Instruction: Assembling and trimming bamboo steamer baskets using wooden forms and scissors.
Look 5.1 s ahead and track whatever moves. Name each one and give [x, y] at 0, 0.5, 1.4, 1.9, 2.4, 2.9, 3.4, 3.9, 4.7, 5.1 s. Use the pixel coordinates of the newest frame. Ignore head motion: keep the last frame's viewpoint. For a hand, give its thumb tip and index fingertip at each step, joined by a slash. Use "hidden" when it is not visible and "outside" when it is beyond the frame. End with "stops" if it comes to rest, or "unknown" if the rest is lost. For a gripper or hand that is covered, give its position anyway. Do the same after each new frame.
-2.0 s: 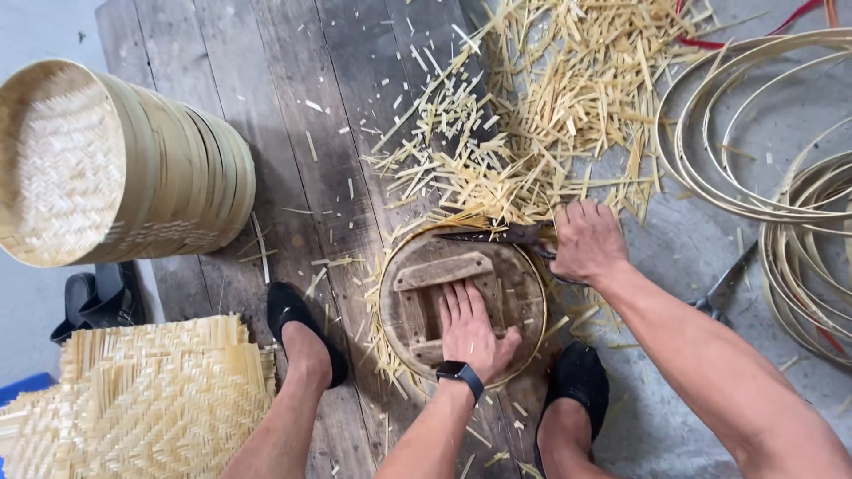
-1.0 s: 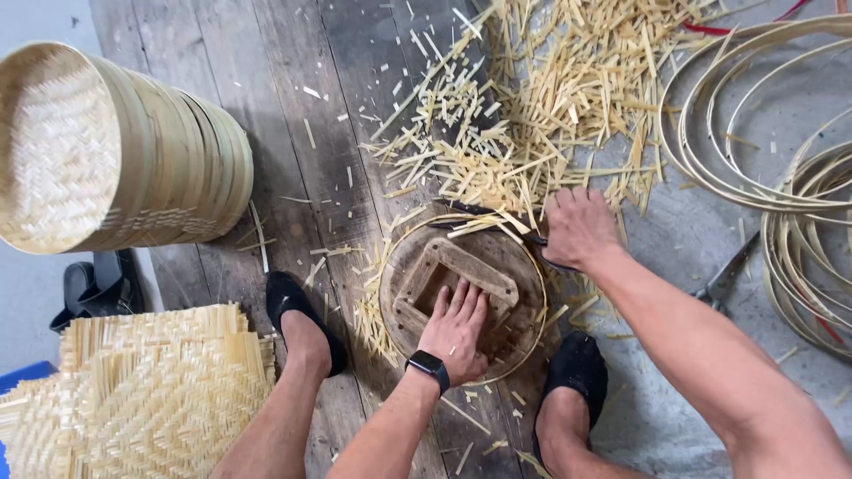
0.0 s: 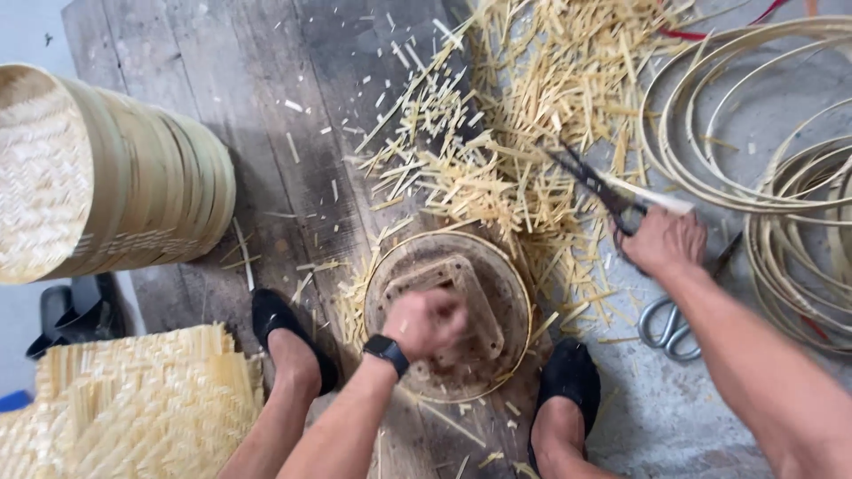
round wooden form: [447, 315] [462, 307] [453, 307] [452, 296] [462, 268] [455, 276] [484, 273] [535, 298] [484, 278] [455, 266]
round woven bamboo tray: [447, 315] [462, 307] [453, 307] [450, 296] [461, 268] [454, 278] [461, 268] [375, 246] [463, 285] [450, 260]
left hand: [463, 314]/[466, 301] [486, 233]/[479, 230] [391, 255]/[382, 256] [380, 326]/[383, 335] [446, 347]/[440, 351] [429, 345]/[430, 352] [420, 333]/[401, 286] [273, 253]/[284, 228] [441, 270]/[411, 241] [446, 367]/[459, 332]
right hand: [617, 236]/[652, 224] [525, 293]/[537, 289] [528, 319]/[535, 312] [527, 309]/[534, 305] [539, 298]/[546, 295] [524, 278]/[542, 247] [468, 288]/[454, 265] [564, 290]/[539, 277] [557, 305]/[554, 300] [558, 341]/[558, 334]

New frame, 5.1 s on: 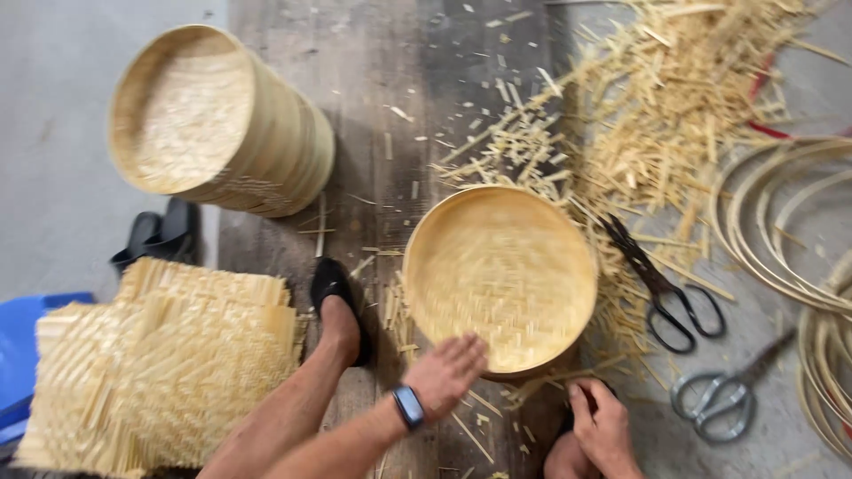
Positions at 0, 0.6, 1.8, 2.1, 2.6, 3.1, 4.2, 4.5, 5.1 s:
round woven bamboo tray: [499, 279] [172, 98] [223, 105] stops
square woven bamboo mat: [202, 379] [202, 379] [185, 344] [123, 350] [503, 294] [483, 284] [494, 288] [483, 293] [486, 281]
thin bamboo hoop: hidden hidden hidden hidden hidden hidden hidden outside [563, 226]
left hand: [465, 378]/[486, 349] [187, 165]/[205, 158] [264, 403]/[217, 375] [143, 400]/[150, 369] [455, 396]/[483, 370] [413, 289]/[402, 292] [422, 293]/[408, 286] [415, 294]/[393, 280] [402, 208]/[435, 215]
right hand: [573, 387]/[572, 382] [572, 383]/[574, 383] [536, 384]/[534, 392] [556, 374]/[554, 385] [580, 306]/[580, 304] [541, 299]/[588, 263] [673, 271]/[696, 249] [830, 296]/[835, 296] [698, 363]/[690, 312]

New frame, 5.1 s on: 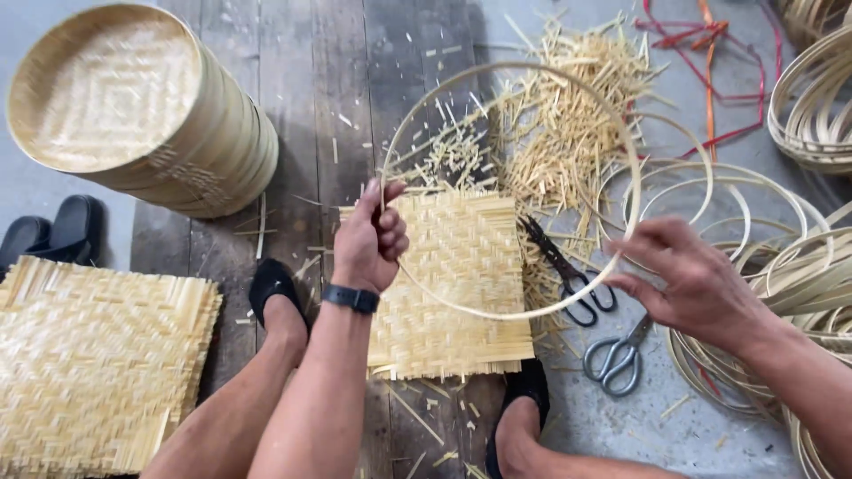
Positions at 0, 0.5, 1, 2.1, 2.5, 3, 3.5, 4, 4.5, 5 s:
square woven bamboo mat: [446, 283] [446, 283] [446, 283] [446, 283] [446, 283] [452, 226] [448, 250] [445, 240] [434, 250] [445, 247]
thin bamboo hoop: [510, 190] [500, 266] [448, 248] [450, 265] [446, 269] [456, 260] [448, 280] [445, 269] [431, 263] [439, 256]
left hand: [369, 179]/[399, 187] [359, 223]/[366, 251] [365, 245]/[360, 244] [377, 282]/[372, 273] [373, 259]/[358, 247] [446, 191]/[447, 188] [437, 208]/[427, 215] [411, 172]/[403, 180] [353, 225]/[351, 234] [357, 239]/[357, 257]
right hand: [616, 282]/[609, 241] [617, 175]/[612, 217] [526, 243]/[532, 239] [522, 252]/[530, 250] [513, 253]/[523, 240] [422, 304]/[420, 276] [463, 189]/[465, 202] [491, 205]/[491, 237] [547, 209]/[543, 210] [536, 249]/[544, 247]

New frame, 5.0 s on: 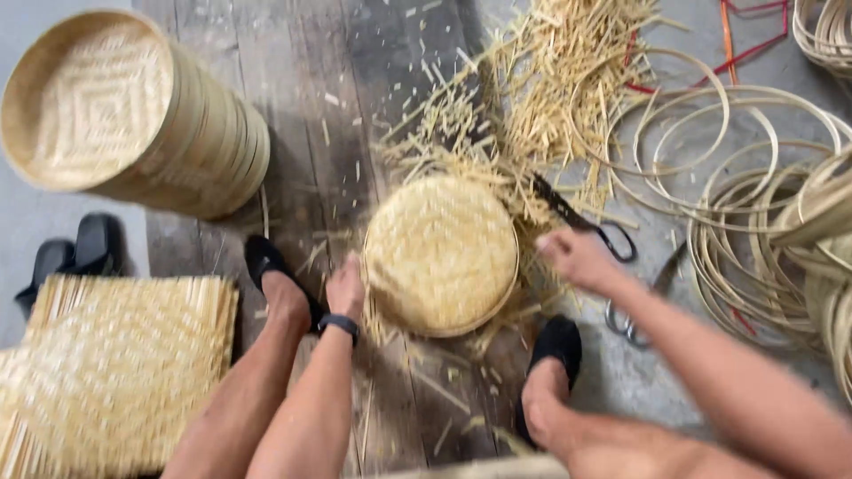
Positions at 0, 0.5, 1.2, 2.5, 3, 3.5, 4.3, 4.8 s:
black scissors: [578, 222] [578, 222] [588, 272] [540, 258] [531, 263] [521, 258] [538, 251] [525, 253]
round wooden form: hidden [447, 276] [456, 294] [454, 293] [452, 303] [455, 301] [449, 303] [443, 303]
square woven bamboo mat: [441, 255] [444, 293] [460, 292] [457, 292] [455, 302] [459, 298] [450, 299] [446, 299]
thin bamboo hoop: [441, 258] [443, 292] [456, 294] [454, 293] [452, 303] [455, 301] [449, 303] [443, 303]
left hand: [352, 252]/[357, 269] [302, 277]/[354, 262] [499, 272]/[430, 249] [492, 328]/[485, 269] [472, 354]/[493, 298] [507, 321]/[456, 280] [471, 356]/[463, 293] [454, 356]/[457, 296]
right hand: [539, 247]/[549, 241] [574, 223]/[521, 228] [598, 309]/[615, 283] [559, 275]/[573, 255] [541, 279]/[570, 259] [543, 276]/[566, 252] [568, 254]/[578, 257] [559, 255]/[571, 265]

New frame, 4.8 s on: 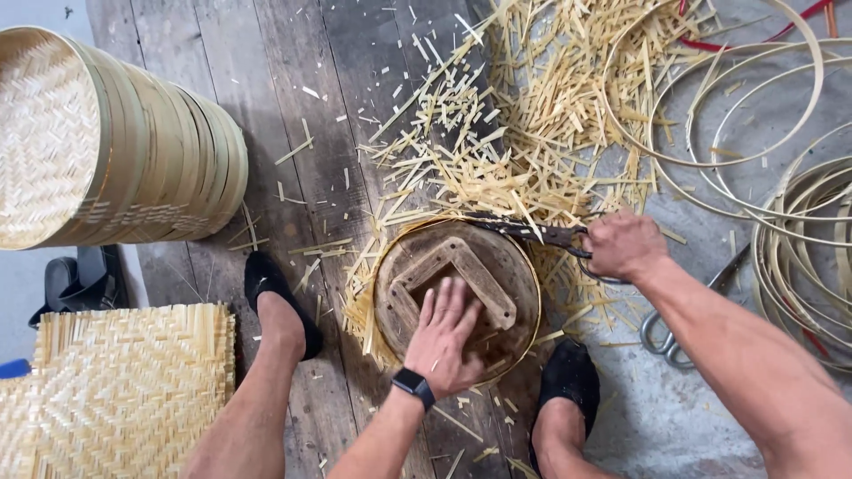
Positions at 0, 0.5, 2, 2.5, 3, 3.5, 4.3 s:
black scissors: [552, 236] [543, 236] [536, 242] [540, 240] [543, 240] [535, 236] [555, 251]
round wooden form: [457, 302] [451, 305] [455, 307] [461, 305] [472, 304] [472, 310] [469, 312]
square woven bamboo mat: [455, 302] [448, 305] [455, 306] [461, 305] [472, 304] [472, 310] [469, 312]
thin bamboo hoop: [457, 302] [451, 305] [455, 307] [461, 305] [472, 304] [472, 310] [469, 312]
left hand: [470, 358]/[471, 295] [503, 319]/[449, 263] [517, 323]/[459, 279] [515, 346]/[475, 285] [512, 369]/[490, 298] [488, 384]/[495, 312] [518, 332]/[471, 273]
right hand: [593, 239]/[608, 249] [584, 239]/[598, 249] [582, 248]/[590, 254] [577, 249]/[591, 252] [581, 244]/[596, 249] [570, 241]/[587, 243] [585, 258]/[598, 250]

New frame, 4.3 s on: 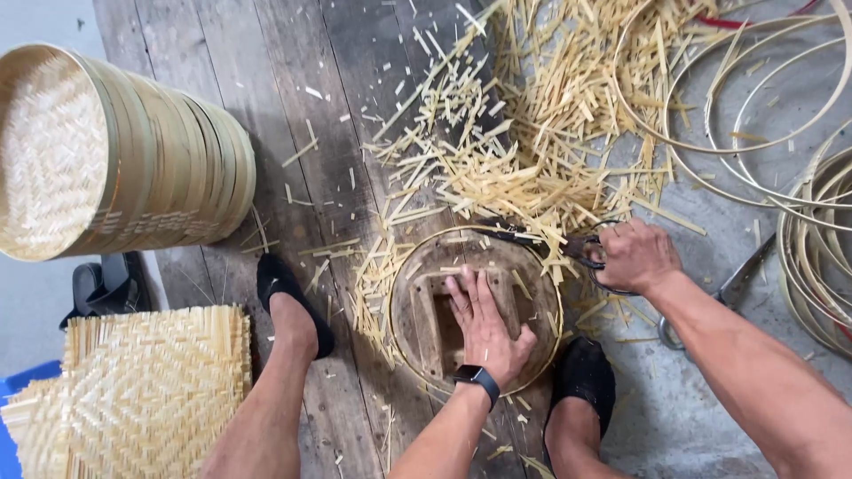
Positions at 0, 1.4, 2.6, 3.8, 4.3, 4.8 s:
black scissors: [566, 246] [534, 241] [523, 243] [628, 203] stops
round wooden form: [475, 310] [461, 308] [461, 320] [460, 319] [460, 319] [463, 301]
square woven bamboo mat: [475, 310] [461, 308] [461, 320] [460, 319] [460, 319] [463, 301]
thin bamboo hoop: [475, 310] [461, 308] [461, 320] [460, 319] [460, 319] [463, 301]
left hand: [527, 330]/[477, 271] [514, 342]/[464, 288] [466, 380]/[483, 319] [492, 240]/[478, 234] [391, 281]/[387, 280] [388, 322]/[385, 324]
right hand: [598, 254]/[612, 245] [563, 266]/[591, 232] [564, 249]/[566, 229] [530, 300]/[541, 308] [533, 320]/[544, 315] [536, 317]/[541, 313]

